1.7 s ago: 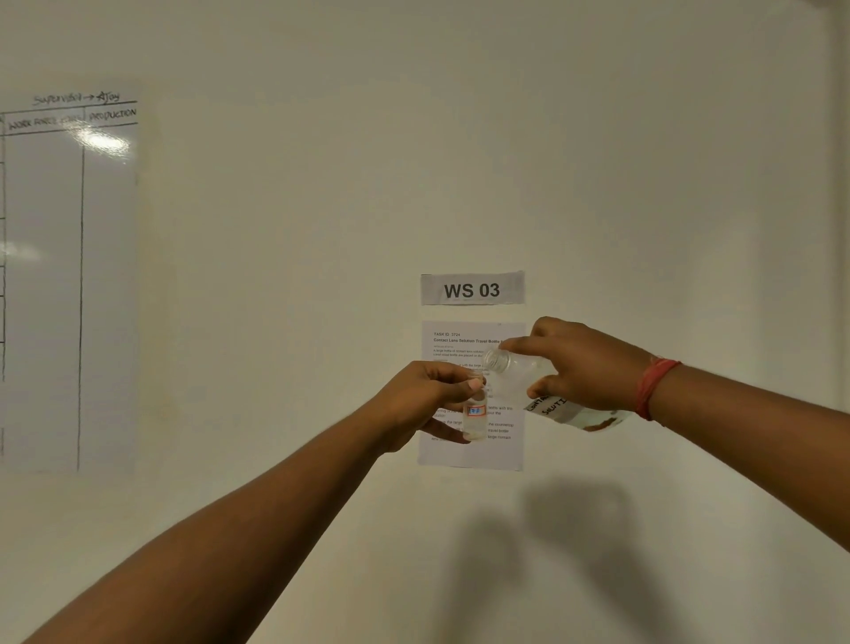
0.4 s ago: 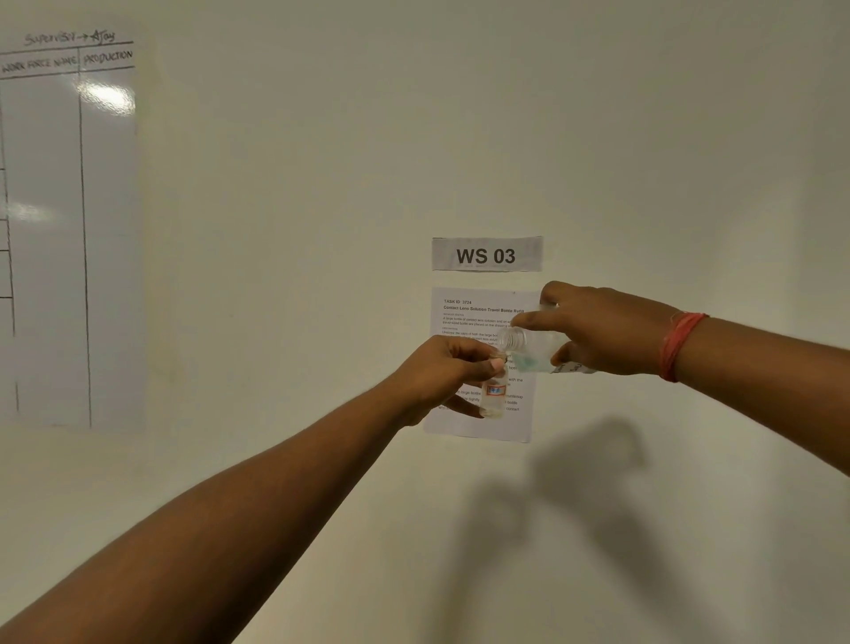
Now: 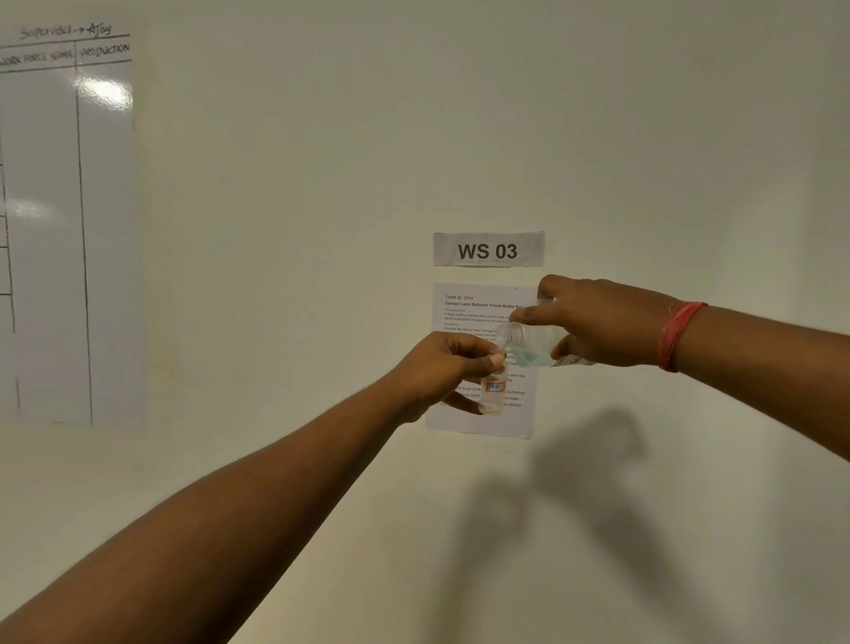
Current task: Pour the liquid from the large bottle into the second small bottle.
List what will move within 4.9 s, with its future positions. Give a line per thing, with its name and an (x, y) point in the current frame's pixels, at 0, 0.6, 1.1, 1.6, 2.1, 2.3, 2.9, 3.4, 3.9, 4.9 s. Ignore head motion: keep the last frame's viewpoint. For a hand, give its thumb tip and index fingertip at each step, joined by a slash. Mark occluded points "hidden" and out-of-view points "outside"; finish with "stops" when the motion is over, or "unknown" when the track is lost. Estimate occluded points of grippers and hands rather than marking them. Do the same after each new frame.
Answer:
large clear solution bottle: (564, 341) (563, 338) (561, 338) (560, 341) (557, 343) (555, 344) (553, 347) (551, 351) (548, 353) (544, 355)
small clear labeled bottle: (494, 385) (493, 386) (493, 387) (494, 393) (493, 394) (491, 397) (492, 401) (490, 404) stops
left hand: (495, 360)/(502, 360) (495, 361)/(502, 361) (495, 365)/(502, 364) (496, 371)/(502, 370) (494, 372)/(501, 373) (493, 375)/(500, 376) (493, 378)/(499, 380) (491, 382)/(498, 384) (492, 385)/(498, 385) (486, 384)/(491, 388)
right hand: (550, 350)/(506, 308) (550, 352)/(504, 309) (548, 353)/(502, 311) (550, 355)/(501, 318) (548, 357)/(499, 321) (547, 359)/(498, 324) (545, 362)/(495, 330) (543, 366)/(495, 334) stops

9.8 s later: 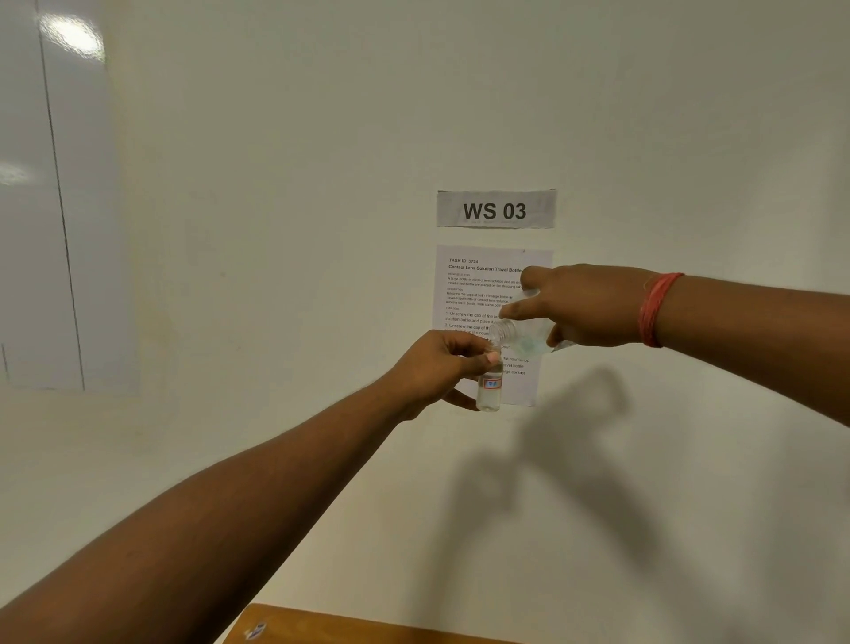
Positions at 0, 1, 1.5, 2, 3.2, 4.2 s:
large clear solution bottle: (555, 323) (563, 324) (585, 357) (592, 477) outside outside
small clear labeled bottle: (490, 380) (495, 384) (510, 405) (529, 512) outside outside
left hand: (493, 357)/(497, 359) (499, 358)/(504, 362) (511, 379)/(515, 380) (529, 491)/(535, 478) outside outside
right hand: (548, 336)/(494, 303) (554, 339)/(499, 305) (568, 368)/(520, 321) (591, 471)/(587, 407) outside outside

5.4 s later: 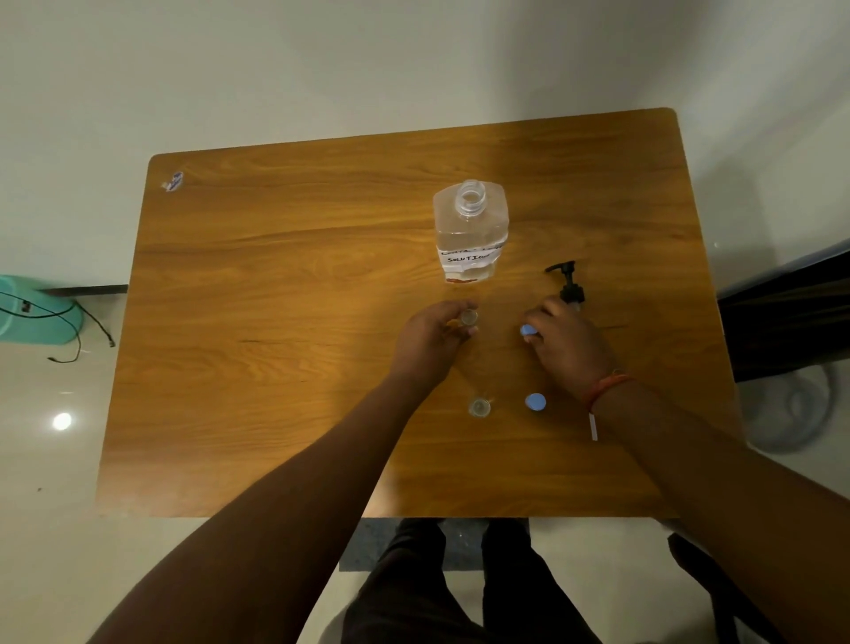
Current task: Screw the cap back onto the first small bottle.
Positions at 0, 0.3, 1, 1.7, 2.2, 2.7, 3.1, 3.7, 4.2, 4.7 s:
small clear labeled bottle: (469, 320) (476, 316) outside hidden hidden hidden hidden hidden hidden hidden
small blue cap: (529, 329) (526, 310) hidden hidden hidden hidden hidden hidden hidden hidden
left hand: (470, 328)/(471, 303) (478, 326)/(480, 298) outside unknown
right hand: (531, 335)/(525, 324) (530, 313)/(523, 302) outside unknown

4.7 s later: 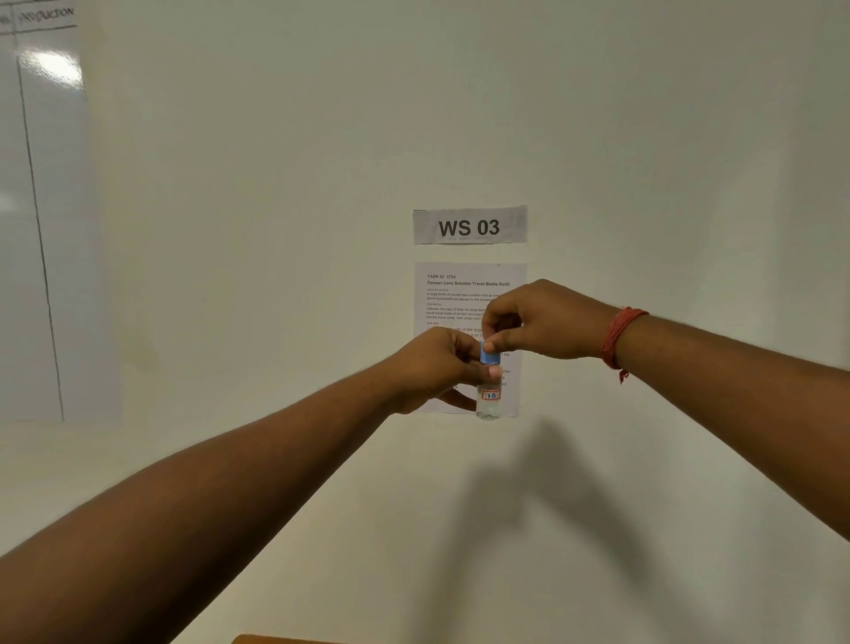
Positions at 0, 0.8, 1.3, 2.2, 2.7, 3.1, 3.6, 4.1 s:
small clear labeled bottle: (489, 388) (490, 391) (491, 393) (490, 395) (488, 397) (487, 399) (486, 430) (488, 604)
small blue cap: (490, 355) (491, 359) (493, 361) (492, 363) (491, 366) (489, 370) (488, 397) (492, 564)
left hand: (493, 374)/(492, 370) (494, 376)/(492, 373) (496, 376)/(496, 371) (495, 379)/(496, 374) (495, 381)/(496, 376) (494, 382)/(493, 376) (495, 418)/(495, 409) (495, 596)/(488, 591)
right hand: (484, 343)/(486, 340) (485, 347)/(485, 344) (481, 346)/(490, 343) (479, 346)/(484, 341) (479, 349)/(488, 353) (483, 351)/(491, 354) (481, 386)/(486, 386) (485, 564)/(490, 562)

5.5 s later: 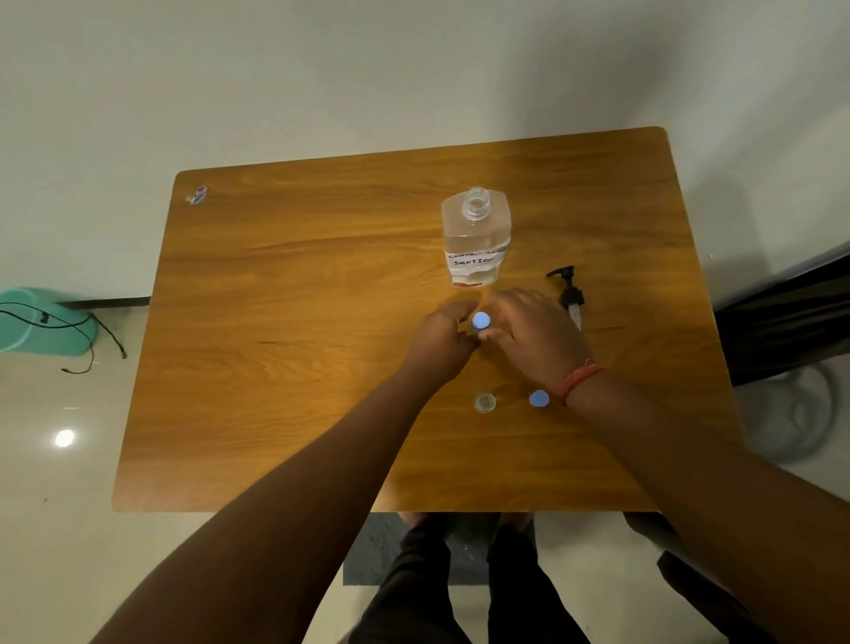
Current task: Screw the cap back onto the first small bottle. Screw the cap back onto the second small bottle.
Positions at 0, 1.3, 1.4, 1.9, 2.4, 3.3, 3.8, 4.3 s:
small clear labeled bottle: (485, 402) (486, 402) (489, 398) (508, 314) hidden hidden hidden hidden
small blue cap: (539, 398) (532, 404) (530, 403) (565, 285) hidden hidden hidden hidden
left hand: (478, 337)/(479, 306) (486, 409)/(489, 383) (490, 406)/(492, 382) (512, 307)/(517, 285) unknown
right hand: (481, 330)/(487, 308) (526, 408)/(525, 396) (525, 408)/(524, 397) (550, 294)/(548, 273) unknown

